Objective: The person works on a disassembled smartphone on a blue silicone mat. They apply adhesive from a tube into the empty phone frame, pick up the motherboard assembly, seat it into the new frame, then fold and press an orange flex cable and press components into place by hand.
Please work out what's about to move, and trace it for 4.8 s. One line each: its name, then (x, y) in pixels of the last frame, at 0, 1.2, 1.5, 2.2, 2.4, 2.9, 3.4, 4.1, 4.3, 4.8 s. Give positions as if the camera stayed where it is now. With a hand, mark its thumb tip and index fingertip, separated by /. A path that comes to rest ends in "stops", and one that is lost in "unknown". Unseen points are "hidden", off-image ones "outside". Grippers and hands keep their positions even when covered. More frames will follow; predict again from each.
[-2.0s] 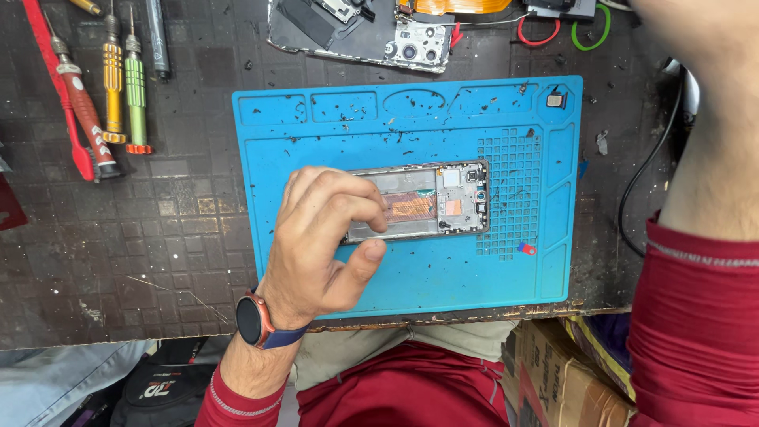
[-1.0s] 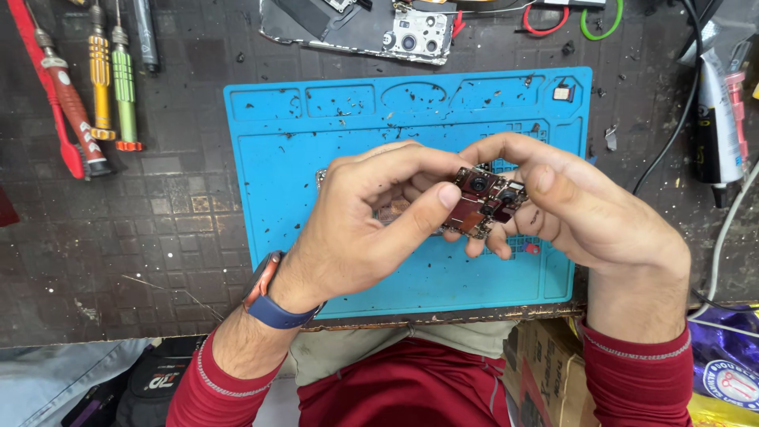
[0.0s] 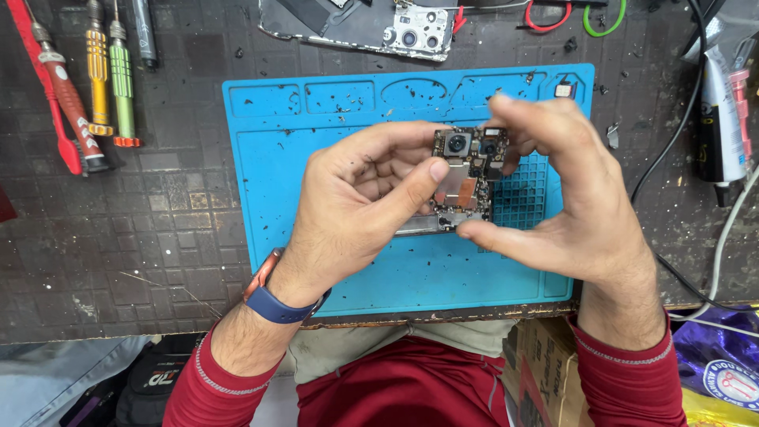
motherboard with cameras: (467, 174) (472, 190) (475, 190) (456, 195) (457, 197) (462, 204) (469, 196) (484, 193) (486, 190) (465, 192)
left hand: (436, 169)/(443, 131) (442, 180)/(447, 165) (442, 182)/(452, 164) (440, 180)/(443, 186) (444, 181)/(449, 182) (441, 184)/(446, 185) (448, 187)/(452, 177) (468, 209)/(480, 177) (470, 211)/(478, 176) (447, 183)/(452, 154)
right hand: (468, 224)/(512, 106) (459, 223)/(481, 142) (456, 225)/(477, 142) (453, 228)/(471, 151) (455, 227)/(473, 151) (450, 234)/(469, 161) (466, 243)/(498, 150) (500, 194)/(508, 184) (500, 190)/(507, 179) (452, 222)/(482, 143)

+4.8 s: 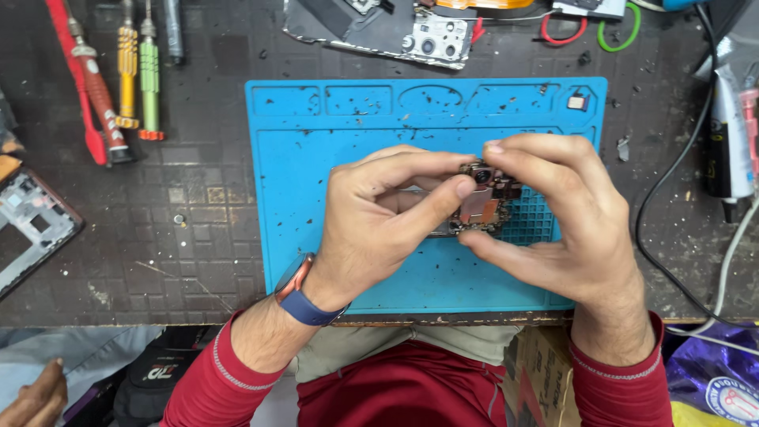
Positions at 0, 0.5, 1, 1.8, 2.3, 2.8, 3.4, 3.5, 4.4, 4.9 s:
motherboard with cameras: (485, 197) (590, 193) (649, 196) (652, 189) (625, 198) (613, 196) stops
tiny round vibration motor: (179, 219) (179, 219) (179, 219) (179, 219) hidden hidden (474, 266) (484, 263) (453, 227) (452, 225)
left hand: (460, 189)/(466, 161) (306, 204)/(284, 167) (63, 295)/(71, 300) (47, 264)/(51, 262) (190, 226)/(177, 213) (184, 224)/(176, 204) (457, 262)/(466, 241) (462, 263)/(471, 241) (430, 227)/(420, 178) (425, 229)/(418, 183)
right hand: (463, 228)/(497, 152) (552, 216)/(629, 150) (612, 227)/(691, 189) (615, 221)/(683, 193) (588, 220)/(668, 182) (581, 225)/(655, 176) (460, 268)/(491, 256) (473, 265)/(504, 254) (466, 236)/(472, 220) (467, 239)/(471, 217)

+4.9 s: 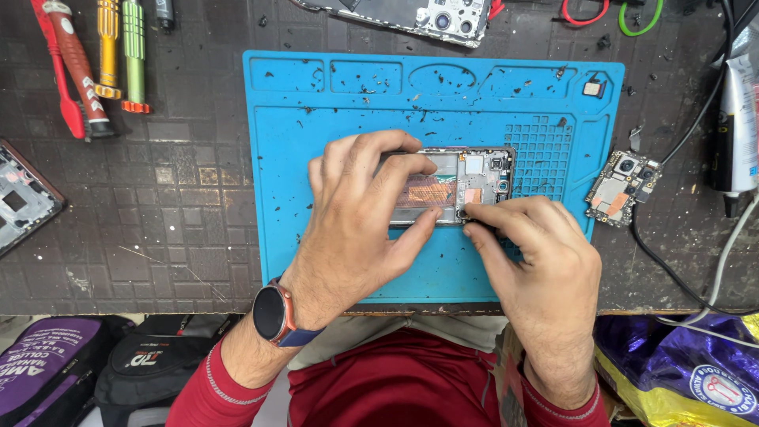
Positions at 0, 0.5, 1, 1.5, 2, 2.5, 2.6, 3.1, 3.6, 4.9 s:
silver phone frame with copper patch: (428, 186) (428, 186) (428, 186) (430, 187) (430, 196) (466, 202) (451, 209) (432, 222) (424, 204) (425, 204)
motherboard with cameras: (623, 187) (623, 187) (623, 187) (623, 187) (623, 187) (623, 187) (623, 187) (623, 187) (623, 187) (606, 172)
tiny round vibration motor: (461, 213) (461, 214) (461, 215) (461, 216) (464, 214) (502, 196) (486, 199) hidden hidden (461, 184)
left hand: (430, 217)/(425, 168) (429, 217)/(427, 168) (428, 216)/(426, 168) (440, 241)/(437, 151) (445, 227)/(430, 155) (482, 222)/(451, 191) (480, 214)/(464, 180) (467, 213)/(460, 202) (454, 182)/(461, 166) (443, 194)/(470, 152)
right hand: (471, 229)/(477, 205) (469, 233)/(462, 213) (479, 241)/(462, 215) (487, 231)/(482, 219) (503, 225)/(560, 191) (502, 212)/(492, 210) (486, 216)/(480, 213) (464, 232)/(463, 223) (584, 228)/(680, 153) (629, 193)/(657, 169)

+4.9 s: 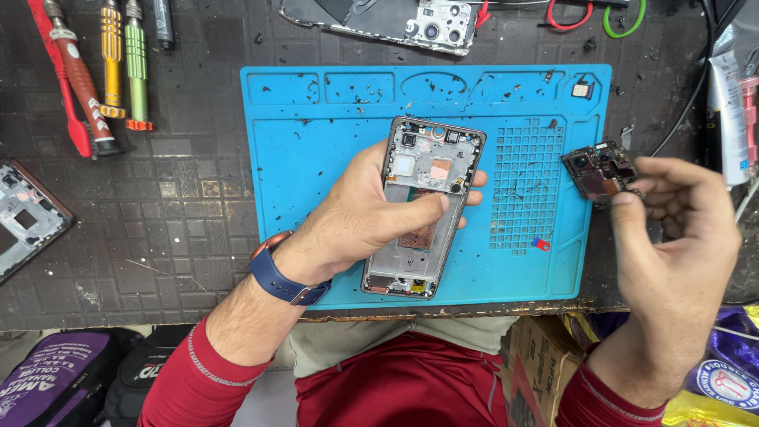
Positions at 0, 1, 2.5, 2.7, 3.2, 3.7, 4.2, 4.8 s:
motherboard with cameras: (600, 171) (426, 160) (432, 164) (431, 164) (440, 173) (432, 161) (427, 160) (414, 159)
left hand: (439, 198)/(464, 157) (377, 112)/(461, 149) (446, 174)/(452, 168) (440, 175)/(452, 166) (450, 191)/(454, 181) (444, 173)/(457, 150) (438, 172)/(444, 156) (441, 192)/(443, 167)
right hand: (624, 191)/(650, 166) (462, 161)/(473, 148) (467, 155)/(472, 135) (465, 155)/(471, 135) (458, 143)/(458, 146) (480, 147)/(472, 132) (454, 183)/(464, 137) (471, 184)/(457, 147)

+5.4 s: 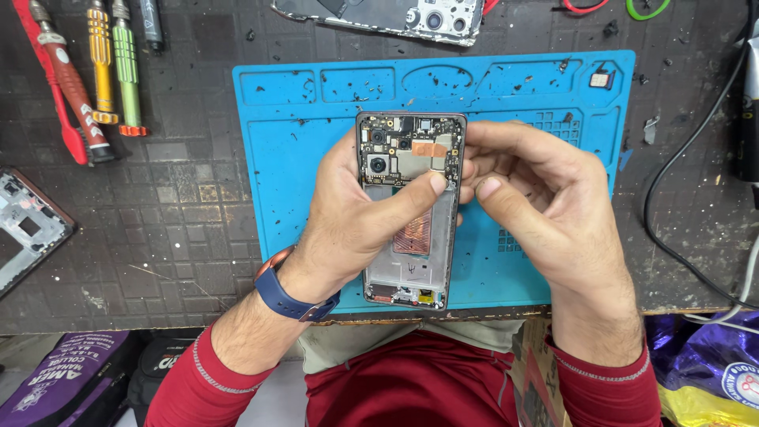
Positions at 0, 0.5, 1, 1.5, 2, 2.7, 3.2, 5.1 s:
silver phone frame with copper patch: (409, 212) (408, 213) (430, 215) (430, 211) (416, 161) (440, 191) (426, 196) (426, 187)
motherboard with cameras: (410, 151) (410, 154) (436, 158) (430, 149) (378, 100) (376, 189) (364, 216) (419, 256)
orange flex cable with small board: hidden hidden hidden hidden hidden outside outside (688, 86)
left hand: (438, 177)/(438, 134) (438, 182)/(429, 133) (446, 183)/(448, 153) (438, 163)/(444, 139) (335, 104)/(405, 82) (356, 175)/(355, 146) (393, 181)/(379, 159) (398, 219)/(427, 141)
right hand: (479, 182)/(466, 133) (484, 176)/(467, 139) (476, 156)/(475, 145) (481, 151)/(476, 137) (477, 180)/(472, 149) (486, 159)/(486, 140) (458, 157)/(451, 141) (663, 8)/outside

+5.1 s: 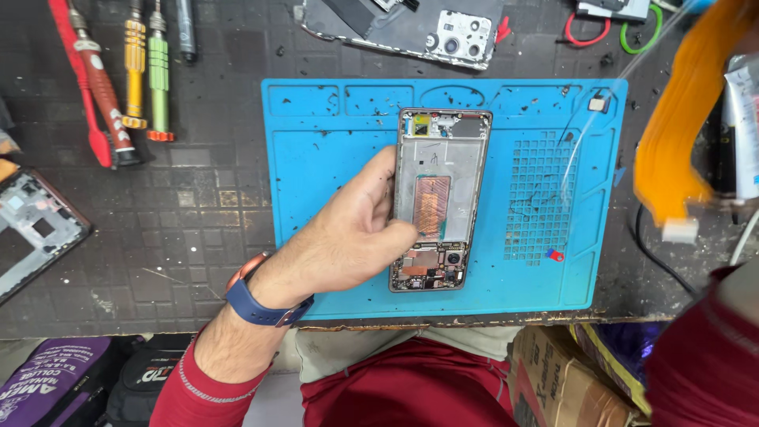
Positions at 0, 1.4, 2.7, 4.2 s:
silver phone frame with copper patch: (436, 200) (439, 222) (436, 223) (427, 235)
motherboard with cameras: (428, 266) (430, 278) (427, 281) (417, 290)
orange flex cable with small board: (678, 119) (443, 214) (430, 221) (433, 220)
left hand: (409, 230)/(437, 157) (411, 173)/(434, 179) (419, 176)/(428, 164) (419, 172)/(424, 168)
right hand: (657, 51)/(678, 26) (469, 170)/(484, 154) (464, 176)/(482, 151) (451, 210)/(442, 186)

